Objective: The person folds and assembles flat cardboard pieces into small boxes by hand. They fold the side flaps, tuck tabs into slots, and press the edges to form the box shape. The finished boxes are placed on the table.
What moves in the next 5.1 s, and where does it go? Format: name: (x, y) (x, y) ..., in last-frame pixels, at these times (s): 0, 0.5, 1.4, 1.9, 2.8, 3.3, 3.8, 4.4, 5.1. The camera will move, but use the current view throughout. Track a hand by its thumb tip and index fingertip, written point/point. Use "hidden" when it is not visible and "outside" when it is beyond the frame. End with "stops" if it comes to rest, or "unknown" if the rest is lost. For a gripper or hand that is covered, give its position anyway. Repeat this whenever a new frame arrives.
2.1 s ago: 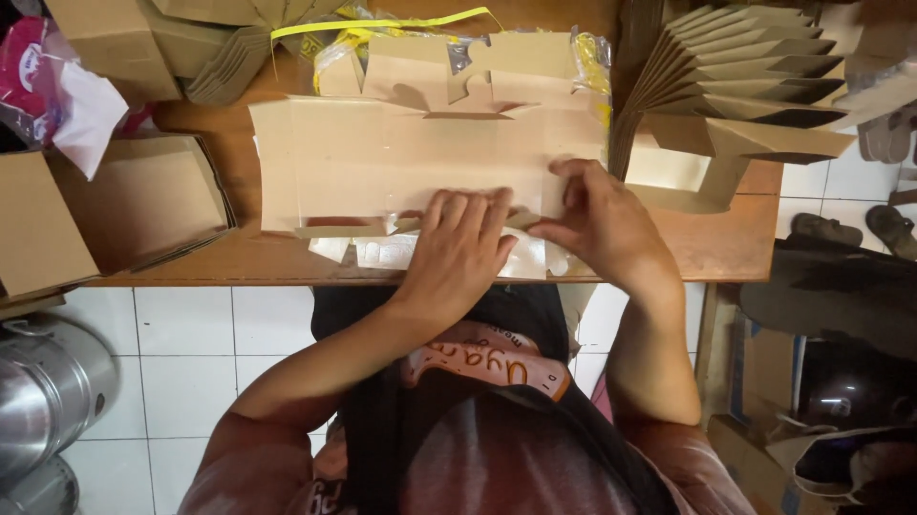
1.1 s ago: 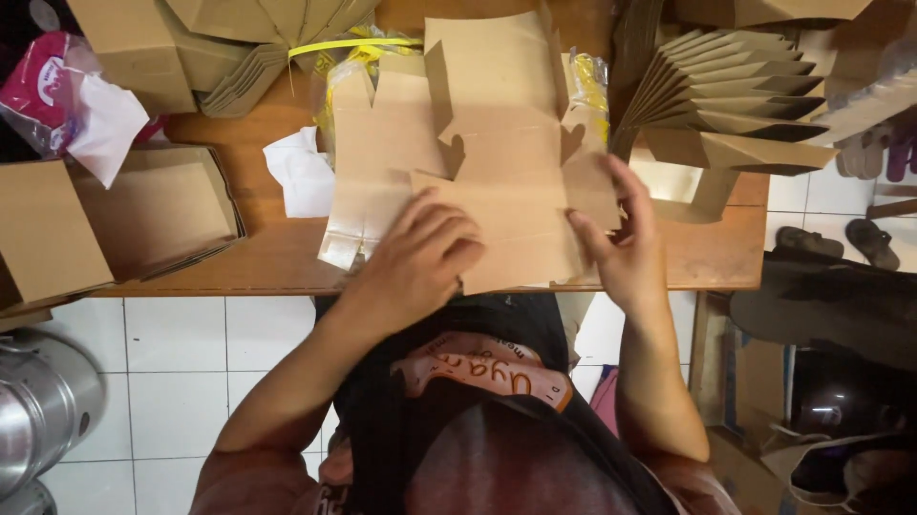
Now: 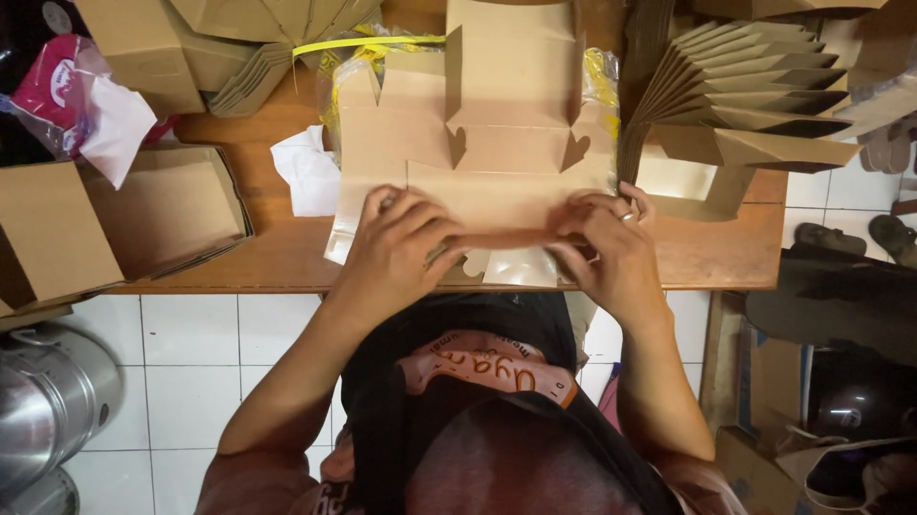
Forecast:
brown die-cut cardboard box blank: (512, 140) (505, 130) (498, 131) (502, 139) (482, 175) (485, 159) (480, 147) (470, 147) (472, 149)
left hand: (467, 245)/(461, 236) (502, 219)/(502, 186) (457, 259)/(452, 208) (432, 242)/(452, 218) (391, 227)/(438, 220) (447, 222)/(431, 222) (436, 191)/(381, 145) (500, 257)/(484, 195) (402, 208)/(375, 158)
right hand: (540, 240)/(556, 234) (522, 218)/(538, 188) (546, 230)/(615, 152) (565, 243)/(562, 242) (547, 282)/(529, 225) (550, 214)/(595, 155) (531, 198)/(608, 126) (497, 205)/(566, 124) (538, 215)/(587, 158)

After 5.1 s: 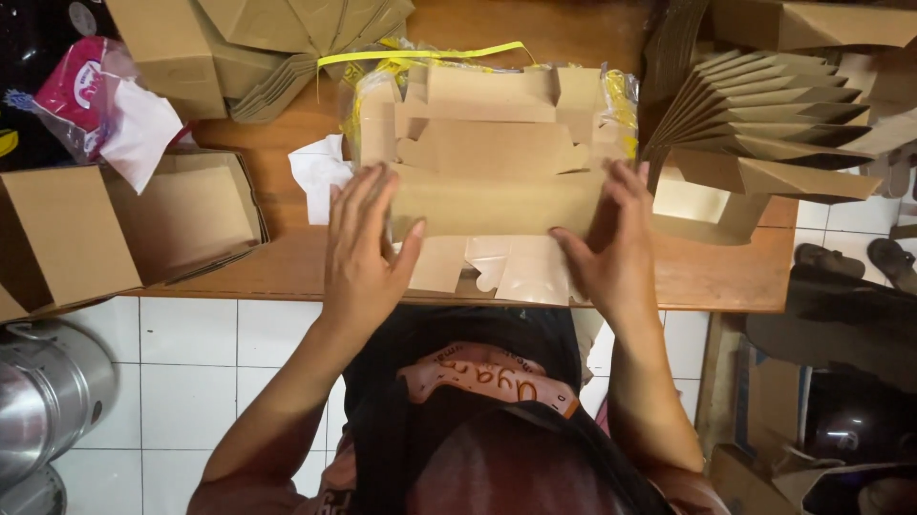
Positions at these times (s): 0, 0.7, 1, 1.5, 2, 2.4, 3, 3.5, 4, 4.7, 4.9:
brown die-cut cardboard box blank: (491, 169) (496, 190) (499, 193) (496, 213) (517, 200) (504, 229) (497, 182) (496, 173) (493, 179) stops
left hand: (420, 225)/(396, 174) (389, 185)/(376, 144) (446, 189)/(397, 128) (436, 187)/(427, 169) (450, 184)/(438, 160) (426, 220)/(450, 209) (455, 183)/(394, 107) (510, 247)/(499, 195) (492, 252)/(483, 200) (445, 154)/(457, 87) (445, 172)/(458, 101)
right hand: (553, 235)/(605, 181) (611, 207)/(596, 197) (557, 194)/(600, 144) (589, 199)/(615, 152) (580, 169)/(593, 161) (551, 223)/(547, 216) (548, 189)/(609, 119) (508, 246)/(511, 204) (524, 231)/(526, 207) (547, 129)/(573, 58) (551, 117)/(549, 80)

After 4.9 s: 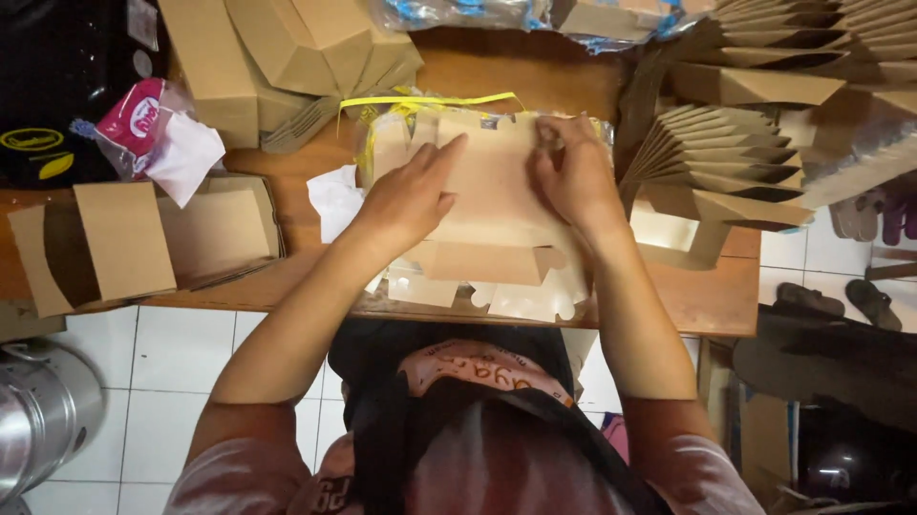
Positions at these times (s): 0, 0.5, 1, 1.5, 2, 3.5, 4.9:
brown die-cut cardboard box blank: (487, 203) (486, 204) (480, 215) (490, 226) (486, 218) (505, 205) (482, 189)
left hand: (448, 197)/(462, 137) (458, 207)/(476, 116) (441, 176)/(448, 140) (465, 219)/(457, 192) (490, 232)/(498, 187) (477, 189)/(465, 132) (552, 195)/(531, 179)
right hand: (541, 153)/(539, 123) (540, 165)/(544, 122) (531, 169)/(543, 163) (515, 231)/(537, 192) (504, 223)/(503, 164) (572, 168)/(580, 147) (563, 204)/(580, 194)

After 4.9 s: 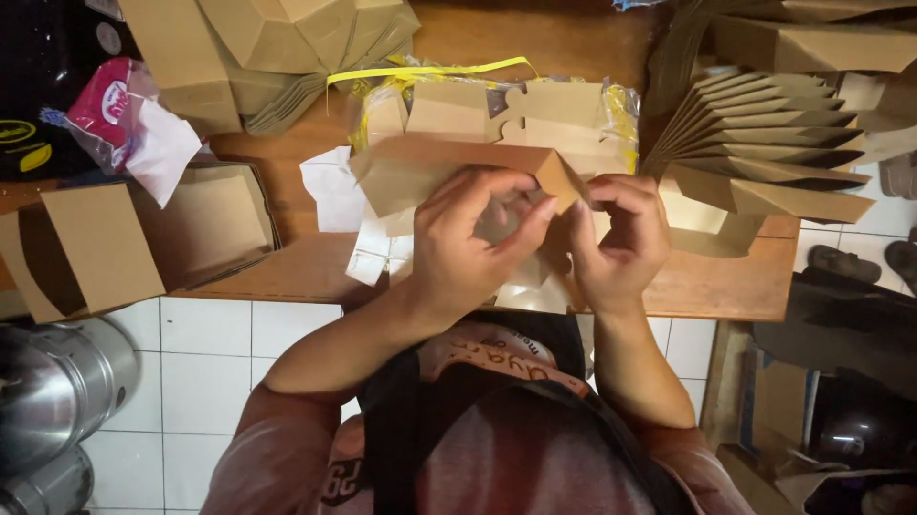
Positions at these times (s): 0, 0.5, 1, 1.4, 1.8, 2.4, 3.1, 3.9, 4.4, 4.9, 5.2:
brown die-cut cardboard box blank: (480, 186) (470, 185) (463, 187) (470, 190) (462, 181) (463, 162) (478, 181) (522, 187) (494, 198) (537, 206) (536, 207)
left hand: (559, 202)/(535, 181) (525, 207)/(526, 191) (541, 210)/(535, 194) (545, 213)/(538, 197) (522, 197)/(528, 190) (532, 193)/(540, 191) (540, 209)/(540, 215) (556, 248)/(552, 231) (541, 203)/(560, 179) (507, 283)/(535, 276) (468, 231)/(433, 176)
right hand: (575, 198)/(594, 186) (589, 194)/(572, 191) (554, 198)/(554, 193) (567, 209)/(571, 196) (536, 205)/(542, 192) (550, 195)/(549, 191) (554, 221)/(599, 200) (614, 170)/(628, 178) (563, 177)/(579, 186) (653, 165)/(660, 139) (652, 164)/(648, 150)

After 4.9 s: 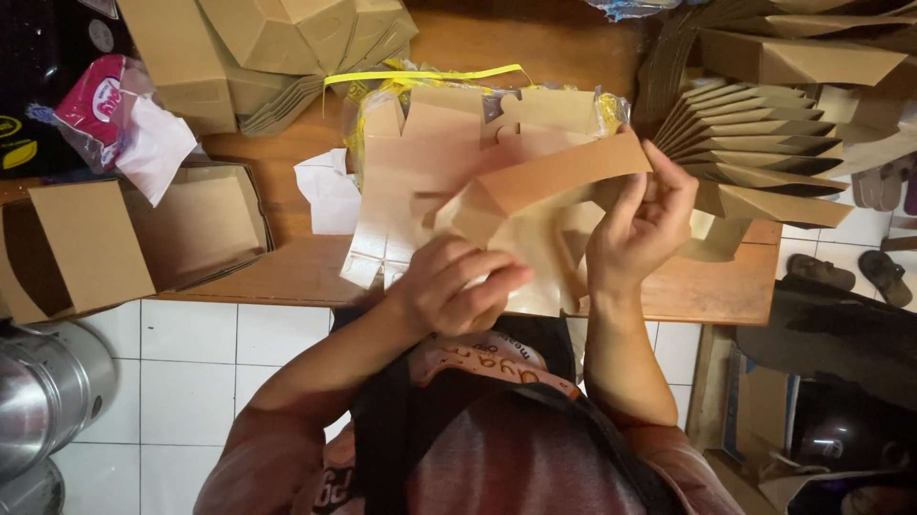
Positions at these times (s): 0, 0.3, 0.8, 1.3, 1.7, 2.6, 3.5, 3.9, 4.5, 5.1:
brown die-cut cardboard box blank: (533, 207) (533, 208) (538, 191) (550, 186) (558, 196) (563, 190) (561, 186) (570, 178) (569, 182) (563, 184)
left hand: (505, 281)/(533, 274) (466, 230)/(434, 175) (478, 208)/(461, 164) (467, 199)/(474, 186) (477, 179)/(484, 170) (500, 196)/(496, 188) (495, 181)/(486, 181) (500, 189)/(489, 180) (514, 194)/(506, 188) (520, 207)/(492, 185)
right hand: (646, 167)/(654, 143) (645, 167)/(641, 154) (514, 233)/(525, 202) (512, 187)/(516, 187) (506, 196)/(514, 193) (510, 200)/(525, 196) (502, 190)/(514, 185) (516, 191)/(527, 188) (528, 192)/(533, 186) (519, 193)/(529, 191)

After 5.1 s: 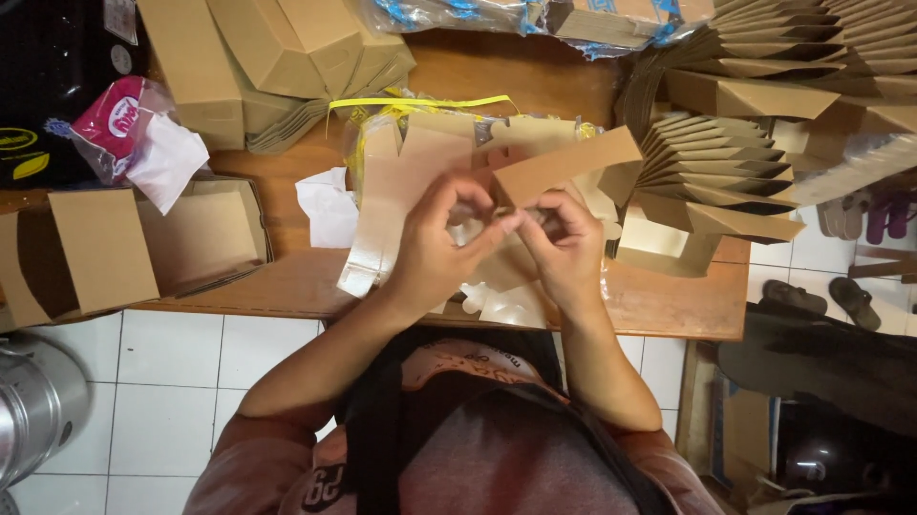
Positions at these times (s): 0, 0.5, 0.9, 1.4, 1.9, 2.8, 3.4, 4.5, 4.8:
brown die-cut cardboard box blank: (553, 200) (540, 216) (535, 209) (513, 235) (482, 233) (514, 213) (496, 189) (496, 181) (505, 184)
left hand: (515, 219)/(489, 199) (505, 223)/(498, 189) (490, 223)/(491, 171) (447, 202)/(436, 145) (417, 180)/(406, 132) (484, 224)/(476, 212) (465, 196)/(456, 176) (493, 232)/(492, 203) (542, 277)/(524, 225)
right hand: (513, 209)/(522, 207) (513, 219)/(515, 217) (498, 222)/(504, 220) (606, 210)/(620, 187) (589, 243)/(572, 190) (573, 206)/(589, 179) (530, 213)/(543, 189) (549, 214)/(553, 204) (562, 221)/(569, 223)

